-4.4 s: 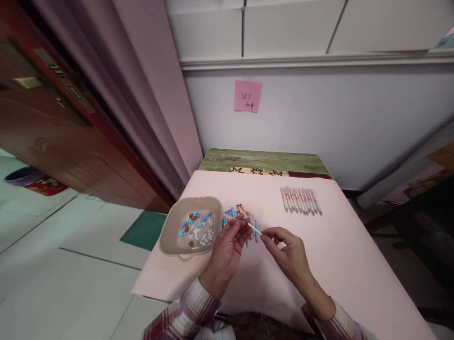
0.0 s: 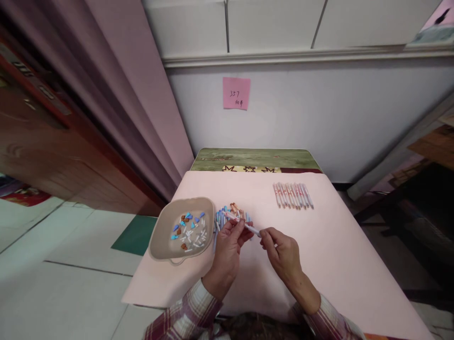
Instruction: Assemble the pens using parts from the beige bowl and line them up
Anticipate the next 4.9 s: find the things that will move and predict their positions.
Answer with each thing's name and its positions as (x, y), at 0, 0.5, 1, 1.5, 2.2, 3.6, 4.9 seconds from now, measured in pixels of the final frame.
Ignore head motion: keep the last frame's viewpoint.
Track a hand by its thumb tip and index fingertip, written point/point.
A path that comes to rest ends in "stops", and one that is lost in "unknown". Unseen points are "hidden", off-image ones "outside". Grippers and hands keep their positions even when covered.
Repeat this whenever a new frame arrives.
pink patterned pen top: (236, 220) (235, 220) (235, 216) (236, 213) (268, 189) (273, 190) (273, 190)
pale lilac pen barrel: (254, 230) (254, 231) (252, 230) (250, 230) (270, 201) (277, 201) (277, 201)
left hand: (246, 221)/(242, 222) (244, 221)/(243, 222) (245, 219)/(243, 221) (246, 218)/(244, 219) (253, 238)/(252, 238) (258, 276)/(262, 279) (257, 276)/(261, 279)
right hand: (261, 233)/(259, 236) (255, 238)/(261, 231) (253, 235)/(259, 234) (255, 232)/(258, 237) (274, 203)/(275, 205) (278, 216)/(277, 218) (282, 200)/(282, 200)

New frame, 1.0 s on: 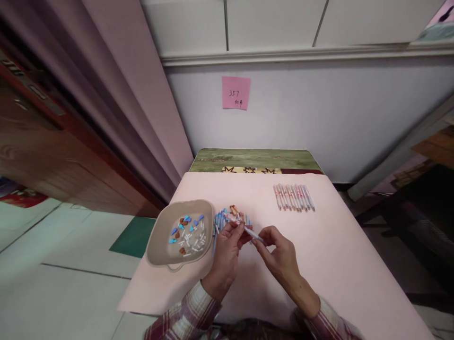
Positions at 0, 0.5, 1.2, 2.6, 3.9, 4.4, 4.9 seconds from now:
pink patterned pen top: (235, 220) (236, 217) (268, 191) (274, 192) stops
pale lilac pen barrel: (253, 234) (251, 234) (271, 203) (277, 203) stops
left hand: (245, 224)/(244, 225) (247, 222)/(245, 224) (254, 243)/(253, 243) (259, 282)/(263, 285) (258, 282)/(262, 285) (259, 280)/(261, 282) (246, 253)/(236, 236)
right hand: (254, 241)/(260, 239) (256, 237)/(259, 242) (275, 205)/(276, 208) (280, 219)/(278, 220) (283, 203)/(283, 202) (262, 219)/(263, 226) (261, 219)/(262, 226)

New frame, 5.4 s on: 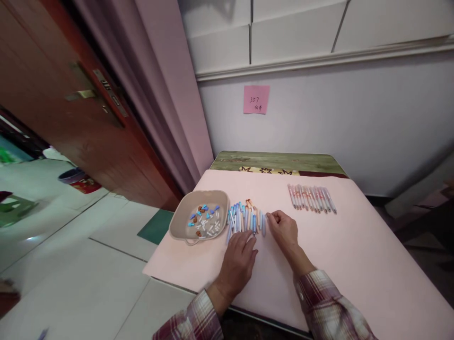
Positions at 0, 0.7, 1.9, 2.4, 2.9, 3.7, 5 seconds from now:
peach pen barrel: hidden hidden hidden hidden hidden (256, 220) (263, 210)
left hand: (253, 251)/(258, 240) (212, 240)/(213, 236) (250, 227)/(250, 225) (248, 229)/(249, 225) (248, 227)/(248, 221) (252, 225)/(250, 216) (184, 212)/(187, 211)
right hand: (270, 214)/(272, 222) (270, 215)/(270, 220) (269, 214)/(273, 225) (269, 214)/(272, 225) (262, 218)/(264, 223) (257, 219)/(257, 223) (261, 218)/(261, 213)

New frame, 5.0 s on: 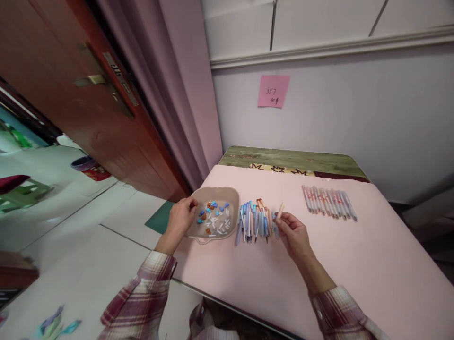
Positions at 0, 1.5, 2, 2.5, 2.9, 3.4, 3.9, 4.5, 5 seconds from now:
peach pen barrel: (279, 212) (286, 217) (288, 216) (293, 219) (298, 221) stops
small white pen plunger: hidden hidden hidden (207, 204) (214, 201) (222, 202) (236, 201) (243, 200) hidden
light blue pen top: hidden hidden hidden hidden hidden (254, 195) (254, 196) (256, 202) (251, 206)
right hand: (277, 220)/(276, 215) (287, 220)/(290, 226) (291, 216)/(293, 221) (295, 209)/(294, 212) (251, 202)/(253, 203) (253, 195)/(253, 201) (254, 193)/(255, 195) (257, 200)/(258, 202) (255, 211)/(253, 210)

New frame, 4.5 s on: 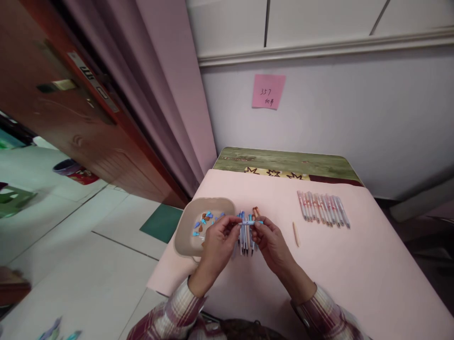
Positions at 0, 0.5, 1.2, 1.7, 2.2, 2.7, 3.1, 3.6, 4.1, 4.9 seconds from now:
light blue pen top: (254, 223) (249, 231) (235, 227) (236, 228) (240, 230) (239, 235) (214, 221) (214, 223) (222, 223) (219, 225)
left hand: (243, 227)/(244, 222) (251, 236)/(249, 222) (237, 225)/(236, 224) (241, 231)/(239, 228) (240, 232)/(244, 228) (241, 240)/(241, 237) (211, 224)/(211, 220) (212, 227)/(211, 222) (219, 227)/(221, 220) (216, 226)/(218, 223)
right hand: (255, 223)/(255, 223) (253, 235)/(251, 232) (257, 232)/(255, 240) (251, 240)/(254, 250) (253, 235)/(253, 239) (256, 234)/(253, 229) (268, 214)/(267, 216) (266, 210)/(268, 215) (282, 224)/(282, 232) (248, 252)/(253, 255)

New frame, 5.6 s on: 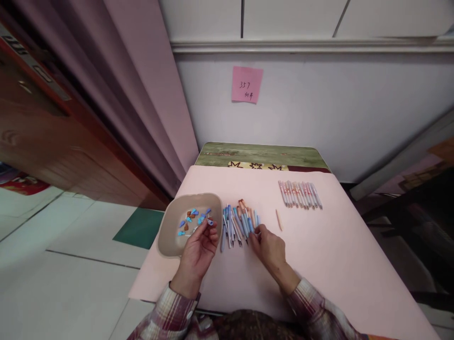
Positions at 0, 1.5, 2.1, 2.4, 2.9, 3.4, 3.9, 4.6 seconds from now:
light blue pen top: (209, 221) (210, 218) (217, 219) (224, 222) (222, 226) (196, 219) stops
white pen refill: hidden (255, 231) (238, 237) (243, 235) (240, 236) (213, 221) (218, 222) (220, 222)
left hand: (207, 223)/(210, 220) (213, 222)/(217, 217) (220, 221)/(220, 219) (230, 225)/(230, 225) (228, 226)/(227, 226) (202, 221)/(203, 215) (205, 222)/(206, 217) (207, 218)/(207, 217)
right hand: (253, 234)/(256, 234) (260, 239)/(261, 242) (254, 251)/(254, 257) (257, 244)/(254, 243) (254, 247)/(250, 241) (271, 231)/(271, 235) (251, 237)/(257, 237) (265, 235)/(263, 231)

